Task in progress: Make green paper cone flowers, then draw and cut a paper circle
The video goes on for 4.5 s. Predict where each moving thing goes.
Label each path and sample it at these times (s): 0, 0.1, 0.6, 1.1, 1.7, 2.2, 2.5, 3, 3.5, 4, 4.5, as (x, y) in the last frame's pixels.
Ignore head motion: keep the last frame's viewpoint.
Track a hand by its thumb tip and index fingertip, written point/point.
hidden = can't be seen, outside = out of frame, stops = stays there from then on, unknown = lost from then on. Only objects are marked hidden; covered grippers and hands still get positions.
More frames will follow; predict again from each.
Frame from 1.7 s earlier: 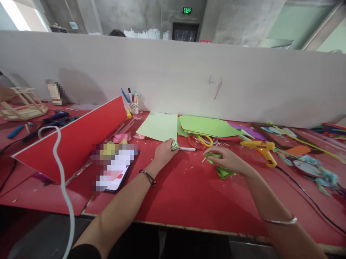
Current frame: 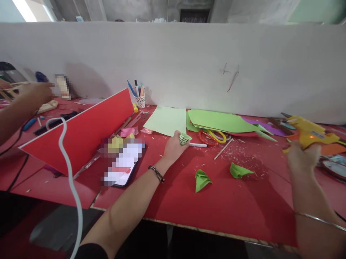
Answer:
pale green paper cone with black grid lines: (184, 139) (184, 138) (182, 135) (185, 137) (185, 138) (186, 136) (184, 134) (183, 134) (189, 135) (191, 141) (191, 142)
yellow hot glue gun: (308, 132) (303, 131) (276, 126) (262, 126) (249, 127) (242, 129) (242, 129) (242, 130) (249, 127) (234, 134) (234, 134)
left hand: (189, 142)/(183, 138) (190, 142)/(184, 138) (188, 142)/(182, 138) (187, 142)/(184, 139) (186, 143)/(185, 141) (188, 144)/(183, 140) (186, 140)/(182, 137) (184, 142)/(182, 138) (189, 141)/(187, 139) (195, 146)/(189, 142) (197, 148)/(189, 146)
right hand: (290, 142)/(295, 140) (287, 142)/(291, 140) (266, 137)/(271, 136) (256, 137)/(260, 136) (245, 138)/(248, 137) (240, 140)/(242, 138) (240, 140)/(242, 138) (239, 140)/(242, 138) (237, 140)/(243, 135) (224, 147)/(235, 142) (229, 147)/(237, 143)

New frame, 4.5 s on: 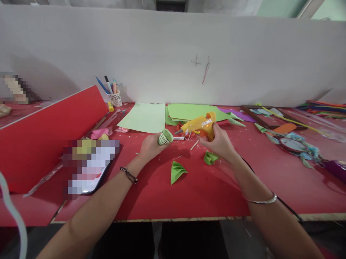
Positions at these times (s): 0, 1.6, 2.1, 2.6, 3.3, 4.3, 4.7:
yellow hot glue gun: (201, 124) hidden (239, 134) stops
folded green paper leaf piece: (177, 171) (177, 171) (177, 171) (176, 159) (171, 149) (169, 156) (169, 156)
folded green paper leaf piece: (210, 158) (210, 158) (210, 158) (203, 152) (191, 143) (181, 143) (181, 143)
left hand: (171, 142)/(165, 141) (162, 146)/(162, 138) (182, 167)/(184, 157) (179, 161)/(183, 161) (177, 144)/(179, 139) (109, 135)/(119, 136) (114, 145)/(119, 140)

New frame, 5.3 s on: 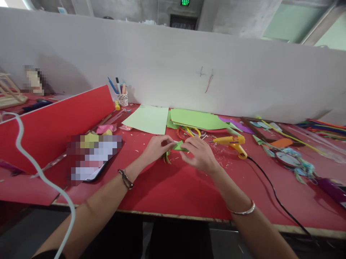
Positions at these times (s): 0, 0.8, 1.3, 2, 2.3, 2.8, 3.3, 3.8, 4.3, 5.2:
folded green paper leaf piece: (178, 146) (180, 159) (180, 162) (182, 159) (180, 160) (180, 158) (181, 159) (181, 161) (182, 158) (180, 154)
left hand: (176, 144)/(174, 147) (174, 152)/(173, 151) (175, 153)/(174, 153) (180, 153)/(179, 153) (176, 153)/(176, 155) (173, 148)/(175, 151) (176, 153)/(176, 155) (175, 154)/(174, 157) (175, 149)/(176, 151) (162, 131)/(159, 141)
right hand: (182, 151)/(181, 148) (182, 154)/(184, 159) (181, 155)/(183, 160) (183, 152)/(186, 158) (182, 154)/(186, 159) (183, 154)/(187, 159) (184, 154)/(187, 159) (181, 155)/(186, 160) (184, 153)/(187, 157) (184, 151)/(187, 156)

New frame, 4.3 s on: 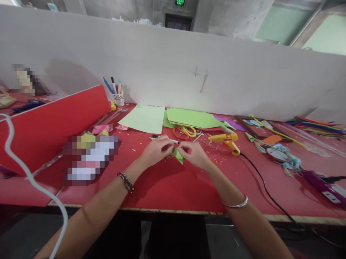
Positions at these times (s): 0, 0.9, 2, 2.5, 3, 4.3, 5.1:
yellow hot glue gun: (226, 139) (226, 139) (226, 139) (226, 139) (225, 138) (186, 131) (182, 132)
folded green paper leaf piece: hidden (165, 150) (165, 145) (164, 148) (165, 145) (160, 141) (163, 143)
left hand: (172, 147)/(173, 149) (158, 129)/(156, 140) (170, 147)/(166, 147) (167, 153)/(165, 150) (169, 147)/(166, 146) (168, 140)/(169, 144) (170, 140)/(171, 145)
right hand: (181, 150)/(183, 155) (180, 148)/(183, 154) (184, 143)/(183, 146) (236, 131)/(240, 130) (227, 148)/(230, 145) (180, 143)/(189, 133) (185, 142)/(187, 132)

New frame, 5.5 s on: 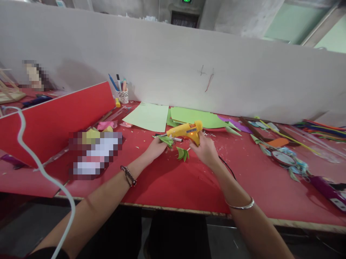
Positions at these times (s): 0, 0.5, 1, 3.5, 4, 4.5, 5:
yellow hot glue gun: (187, 131) (188, 130) (195, 128) (246, 147) stops
folded green paper leaf piece: (167, 140) (167, 140) (166, 139) (170, 151) (168, 151) stops
bright green paper sheets with a red sheet: (197, 117) (197, 117) (197, 117) (197, 117) (196, 114) (199, 114) (199, 87)
left hand: (173, 139)/(175, 143) (170, 142)/(175, 143) (173, 139)/(174, 144) (162, 152)/(165, 153) (163, 152)/(165, 153) (163, 150)/(165, 152) (162, 149)/(165, 151)
right hand: (191, 141)/(192, 131) (192, 141)/(192, 132) (195, 138)/(200, 131) (175, 128)/(176, 119) (184, 124)/(184, 121) (195, 116)/(194, 117) (216, 87)/(211, 86)

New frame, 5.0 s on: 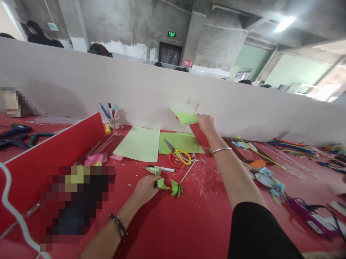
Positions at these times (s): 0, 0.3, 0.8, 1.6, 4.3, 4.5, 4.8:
folded green paper leaf piece: (163, 184) (162, 184) (162, 183) (162, 184) hidden hidden (155, 172)
bright green paper sheets with a red sheet: (188, 119) (181, 138) (177, 140) (176, 141) (175, 144) stops
long translucent glue stick: hidden hidden hidden hidden (86, 136) (104, 111) (178, 77)
right hand: (203, 120)/(198, 118) (185, 135)/(182, 133) (178, 151)/(179, 147) (189, 152)/(185, 149) (96, 118)/(96, 120) (104, 101)/(106, 105) (191, 96)/(189, 100)

